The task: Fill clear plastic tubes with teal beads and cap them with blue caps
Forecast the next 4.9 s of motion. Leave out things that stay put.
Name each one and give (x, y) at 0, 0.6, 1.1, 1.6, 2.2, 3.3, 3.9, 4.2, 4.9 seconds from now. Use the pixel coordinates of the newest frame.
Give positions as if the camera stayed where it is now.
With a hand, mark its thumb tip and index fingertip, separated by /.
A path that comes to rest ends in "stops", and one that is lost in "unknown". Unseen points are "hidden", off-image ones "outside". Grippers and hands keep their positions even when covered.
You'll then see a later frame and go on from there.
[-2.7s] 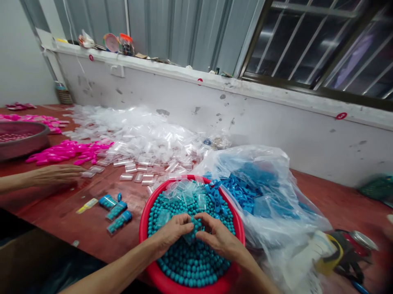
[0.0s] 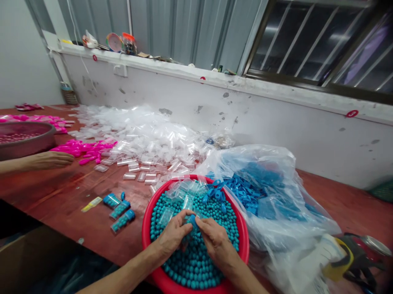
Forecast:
clear plastic tube: (189, 232) (192, 233) (190, 233) (183, 229) (107, 221) (105, 224) stops
blue cap: (192, 220) (196, 223) (191, 218) (182, 217) (119, 211) (116, 217) stops
clear plastic tube: hidden hidden hidden hidden hidden hidden (204, 225) (199, 221) (194, 227)
blue cap: hidden hidden hidden hidden hidden hidden (220, 202) (207, 211) (213, 219)
left hand: (198, 224)/(197, 217) (197, 226)/(197, 218) (196, 224)/(198, 212) (186, 219)/(189, 212) (152, 214)/(158, 204) unknown
right hand: (201, 229)/(190, 219) (204, 220)/(205, 211) (184, 248)/(189, 210) (180, 250)/(186, 209) (184, 224)/(176, 211) (219, 208)/(215, 200) (218, 205)/(215, 200) (212, 218)/(204, 210) (216, 223)/(209, 219)

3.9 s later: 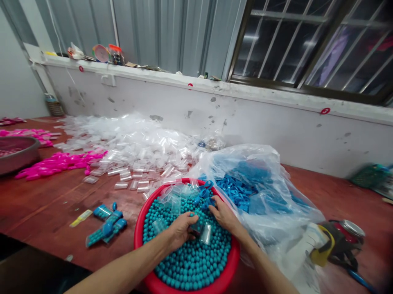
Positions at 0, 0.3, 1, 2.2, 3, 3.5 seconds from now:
clear plastic tube: (196, 227) (191, 224) (187, 230) (187, 231) (188, 227) (188, 234)
blue cap: (212, 203) (199, 213) (204, 220) (190, 220) (192, 217) (187, 220)
left hand: (202, 216)/(198, 218) (197, 217)/(194, 219) (193, 222)/(191, 223) (193, 223)/(194, 214) (193, 222)/(193, 211) (192, 223)/(193, 217)
right hand: (210, 206)/(207, 202) (204, 219)/(196, 212) (207, 223)/(201, 221) (195, 223)/(190, 227) (192, 229)/(190, 213) (179, 243)/(185, 216)

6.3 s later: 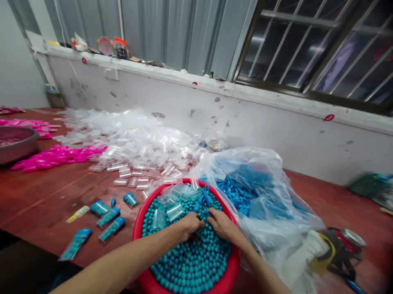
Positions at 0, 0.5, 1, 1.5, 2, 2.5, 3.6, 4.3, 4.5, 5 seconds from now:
clear plastic tube: (195, 227) (194, 225) (188, 230) (187, 232) (184, 237) (186, 235) (129, 223) (119, 234) stops
blue cap: (206, 216) (203, 212) (199, 217) (191, 222) (187, 226) (189, 223) (140, 215) (130, 229) stops
clear plastic tube: (175, 212) (175, 212) (175, 212) (175, 212) (175, 212) (175, 212) (175, 212) (184, 234) (186, 232) (191, 227)
right hand: (210, 216)/(206, 215) (207, 217)/(201, 208) (205, 221)/(197, 215) (197, 224)/(189, 223) (194, 232)/(188, 238) (191, 228)/(191, 210) (181, 230)/(178, 207) (192, 234)/(191, 236) (211, 221)/(210, 220) (203, 214)/(201, 213)

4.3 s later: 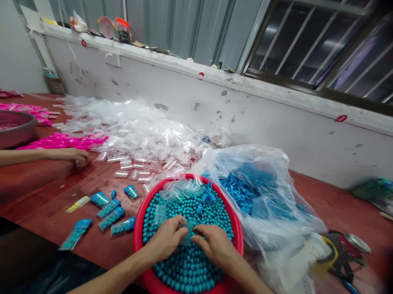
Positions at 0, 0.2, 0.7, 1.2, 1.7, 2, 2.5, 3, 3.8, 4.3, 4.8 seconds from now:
clear plastic tube: (187, 232) (189, 230) (194, 225) (188, 226) (189, 229) (186, 227) (186, 230) (186, 232) (184, 232) (186, 234) (182, 231)
blue cap: hidden hidden hidden hidden (203, 216) (203, 209) (195, 219) (191, 219) (188, 221) (190, 226) (185, 219)
left hand: (185, 227)/(187, 228) (188, 230)/(186, 230) (203, 225)/(200, 222) (194, 218)/(193, 219) (194, 222)/(196, 221) (194, 221)/(194, 220) (194, 227)/(195, 222) (193, 225)/(194, 216) (191, 224)/(192, 213) (192, 229)/(195, 220) (188, 222)/(189, 213)
right hand: (195, 232)/(194, 234) (213, 219)/(212, 218) (206, 212)/(204, 211) (200, 205)/(198, 198) (203, 222)/(199, 212) (203, 217)/(197, 209) (200, 227)/(191, 213) (199, 226)/(192, 220) (196, 227)/(188, 223) (197, 233)/(190, 231) (196, 227)/(192, 212)

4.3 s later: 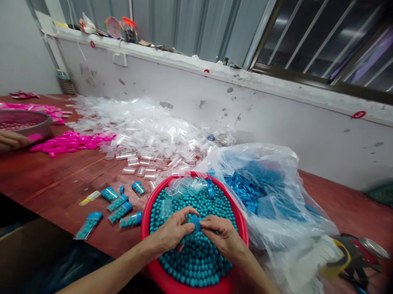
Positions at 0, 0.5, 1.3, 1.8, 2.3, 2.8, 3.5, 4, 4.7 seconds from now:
clear plastic tube: (191, 230) (187, 227) (185, 230) (144, 213) (107, 198) stops
blue cap: (195, 222) (190, 216) (185, 217) (143, 212) (100, 206) stops
clear plastic tube: (166, 208) (166, 208) (166, 208) (166, 208) (169, 208) (176, 219) (192, 240) (190, 223) (191, 229)
left hand: (197, 225)/(199, 217) (193, 219)/(194, 210) (193, 223)/(193, 220) (129, 202)/(133, 190) (159, 210)/(167, 201) (174, 217)/(182, 210) (185, 241)/(200, 231) (194, 226)/(191, 227) (199, 226)/(195, 229)
right hand: (202, 229)/(195, 228) (201, 223)/(197, 209) (177, 248)/(182, 206) (174, 216)/(174, 206) (175, 216)/(174, 196) (200, 214)/(195, 204) (199, 238)/(196, 232) (201, 219)/(195, 214) (205, 233)/(205, 228)

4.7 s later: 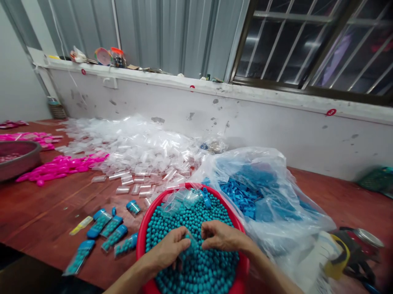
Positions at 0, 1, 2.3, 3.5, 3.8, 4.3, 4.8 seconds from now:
clear plastic tube: (189, 244) (183, 238) (180, 240) (186, 243) (126, 226) (109, 234) (109, 234)
blue cap: hidden (209, 226) (185, 229) (186, 228) (139, 216) (117, 223) (117, 223)
clear plastic tube: hidden hidden hidden hidden (186, 230) (185, 228) (179, 223)
left hand: (196, 240)/(192, 243) (189, 229)/(188, 228) (187, 231)/(187, 224) (189, 229)/(191, 225) (140, 218)/(143, 207) (179, 230)/(181, 217) (176, 234)/(182, 231)
right hand: (204, 247)/(203, 241) (213, 219)/(207, 207) (192, 238)/(186, 239) (175, 259)/(182, 219) (195, 232)/(190, 217) (192, 232)/(189, 236) (203, 230)/(201, 230)

